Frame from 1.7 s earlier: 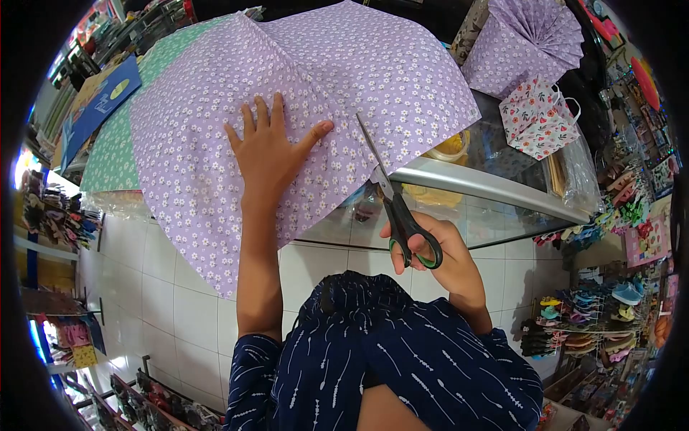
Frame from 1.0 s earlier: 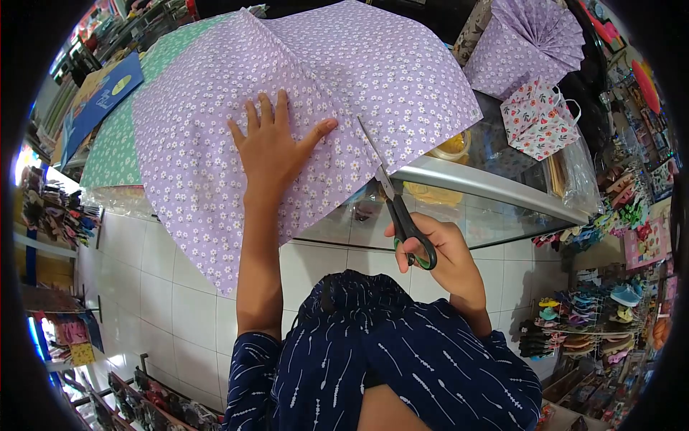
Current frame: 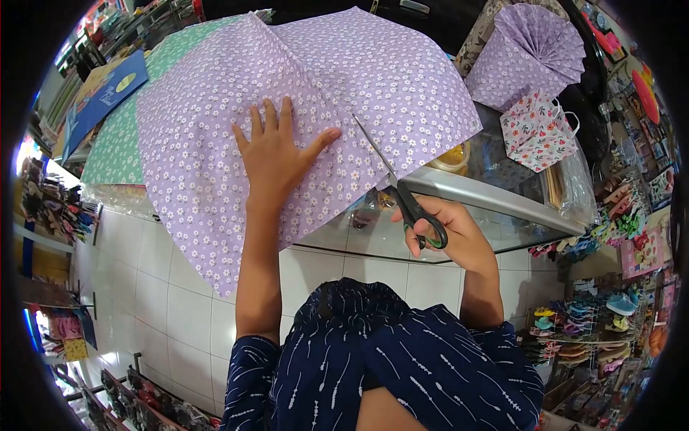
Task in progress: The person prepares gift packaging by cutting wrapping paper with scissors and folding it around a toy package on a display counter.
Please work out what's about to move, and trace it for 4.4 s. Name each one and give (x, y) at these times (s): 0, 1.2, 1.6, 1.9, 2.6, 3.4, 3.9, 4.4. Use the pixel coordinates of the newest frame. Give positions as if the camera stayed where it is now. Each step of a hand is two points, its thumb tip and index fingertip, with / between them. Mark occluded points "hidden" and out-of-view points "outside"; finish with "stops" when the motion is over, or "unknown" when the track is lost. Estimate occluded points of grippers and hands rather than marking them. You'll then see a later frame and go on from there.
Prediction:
black and green scissors: (397, 185) (391, 169) (392, 169) (390, 168) (392, 171) (396, 169) (397, 171) (400, 174)
right hand: (417, 220)/(391, 219) (397, 209)/(385, 207) (398, 207)/(386, 207) (395, 207)/(385, 204) (397, 203)/(388, 209) (407, 204)/(397, 204) (407, 205)/(398, 208) (414, 209)/(394, 205)

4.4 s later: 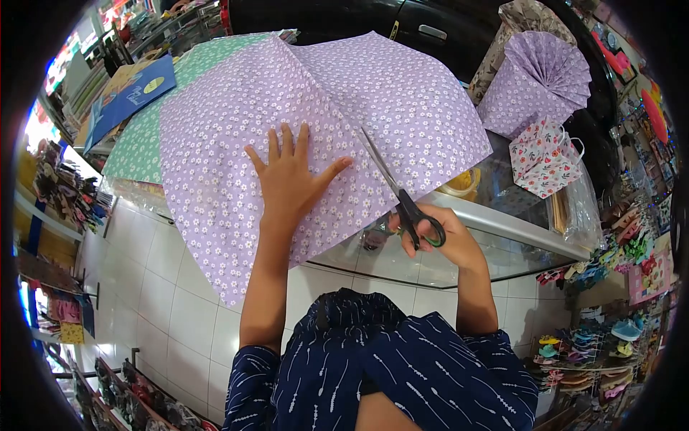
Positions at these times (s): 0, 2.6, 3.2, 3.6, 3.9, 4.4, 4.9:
black and green scissors: (402, 195) (394, 198) (386, 171) stops
purple floral wrapping paper sheet: (320, 140) hidden (322, 124) hidden hidden hidden (316, 123)
right hand: (412, 229)/(394, 225) (398, 242)/(393, 197) (395, 204)/(381, 190) stops

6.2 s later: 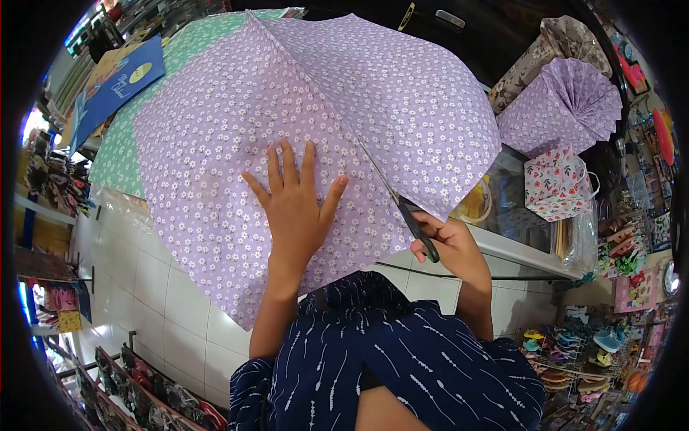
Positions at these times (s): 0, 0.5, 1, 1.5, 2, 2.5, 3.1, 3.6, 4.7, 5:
black and green scissors: (399, 203) (401, 203) (402, 201) (402, 196) (397, 190) (391, 184) (389, 185) (391, 183) (389, 183) (386, 179)
right hand: (415, 242)/(400, 216) (411, 247)/(403, 215) (412, 241)/(404, 211) (417, 232)/(405, 213) (412, 226)/(402, 212) (403, 217)/(395, 195) (409, 214)/(397, 189) (410, 212)/(399, 189) (407, 214)/(393, 195) (408, 208)/(390, 200)

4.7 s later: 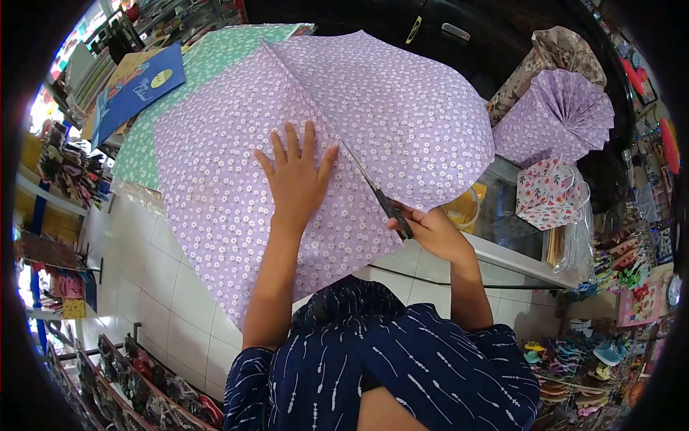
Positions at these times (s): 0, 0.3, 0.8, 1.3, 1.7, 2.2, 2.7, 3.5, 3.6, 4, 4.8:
black and green scissors: (378, 193) (375, 189) (376, 194) (375, 191) (380, 193) (380, 199) (374, 209) (375, 195) (373, 193) (367, 191) (367, 187)
right hand: (393, 221)/(382, 204) (393, 216)/(378, 208) (389, 220)/(379, 208) (389, 220)/(378, 206) (392, 219)/(382, 212) (394, 231)/(381, 204) (383, 245)/(378, 196) (396, 223)/(379, 205) (393, 221)/(377, 205) (381, 221)/(369, 204) (379, 216)/(368, 202)

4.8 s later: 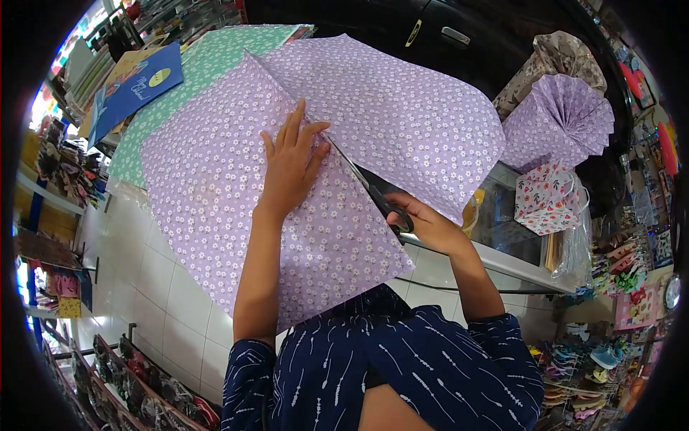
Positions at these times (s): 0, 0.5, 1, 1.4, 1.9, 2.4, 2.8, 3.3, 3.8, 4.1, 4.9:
black and green scissors: (370, 189) (370, 188) (370, 190) (366, 183) (364, 180) (362, 177) (362, 178) (357, 172) (352, 165) (345, 160) (349, 158)
right hand: (383, 218)/(370, 204) (387, 214)/(373, 202) (387, 213)/(375, 203) (382, 208)/(370, 198) (378, 209)/(372, 195) (374, 202)/(366, 188) (374, 203)/(363, 192) (369, 199)/(363, 186) (367, 186)/(356, 178) (355, 182)/(349, 173) (370, 177)/(360, 171)

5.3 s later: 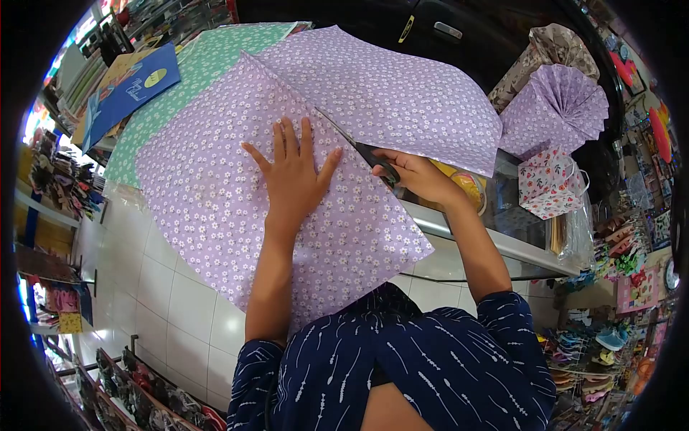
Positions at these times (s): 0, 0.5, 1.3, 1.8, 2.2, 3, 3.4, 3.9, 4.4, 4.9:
black and green scissors: (358, 148) (354, 152) (358, 149) (357, 150) (355, 146) (350, 143) (348, 140) (345, 135) (336, 128) (334, 126)
left hand: (334, 153)/(303, 120) (332, 159)/(303, 120) (335, 143)/(302, 97) (335, 145)/(300, 99) (334, 150)/(296, 101) unknown
right hand: (376, 169)/(367, 158) (367, 174)/(360, 176) (372, 174)/(359, 165) (372, 175)/(360, 168) (368, 171)/(356, 166) (363, 166)/(354, 160) (358, 161)/(352, 157) (360, 157)/(350, 158) (341, 144)/(335, 143) (337, 140)/(331, 140)

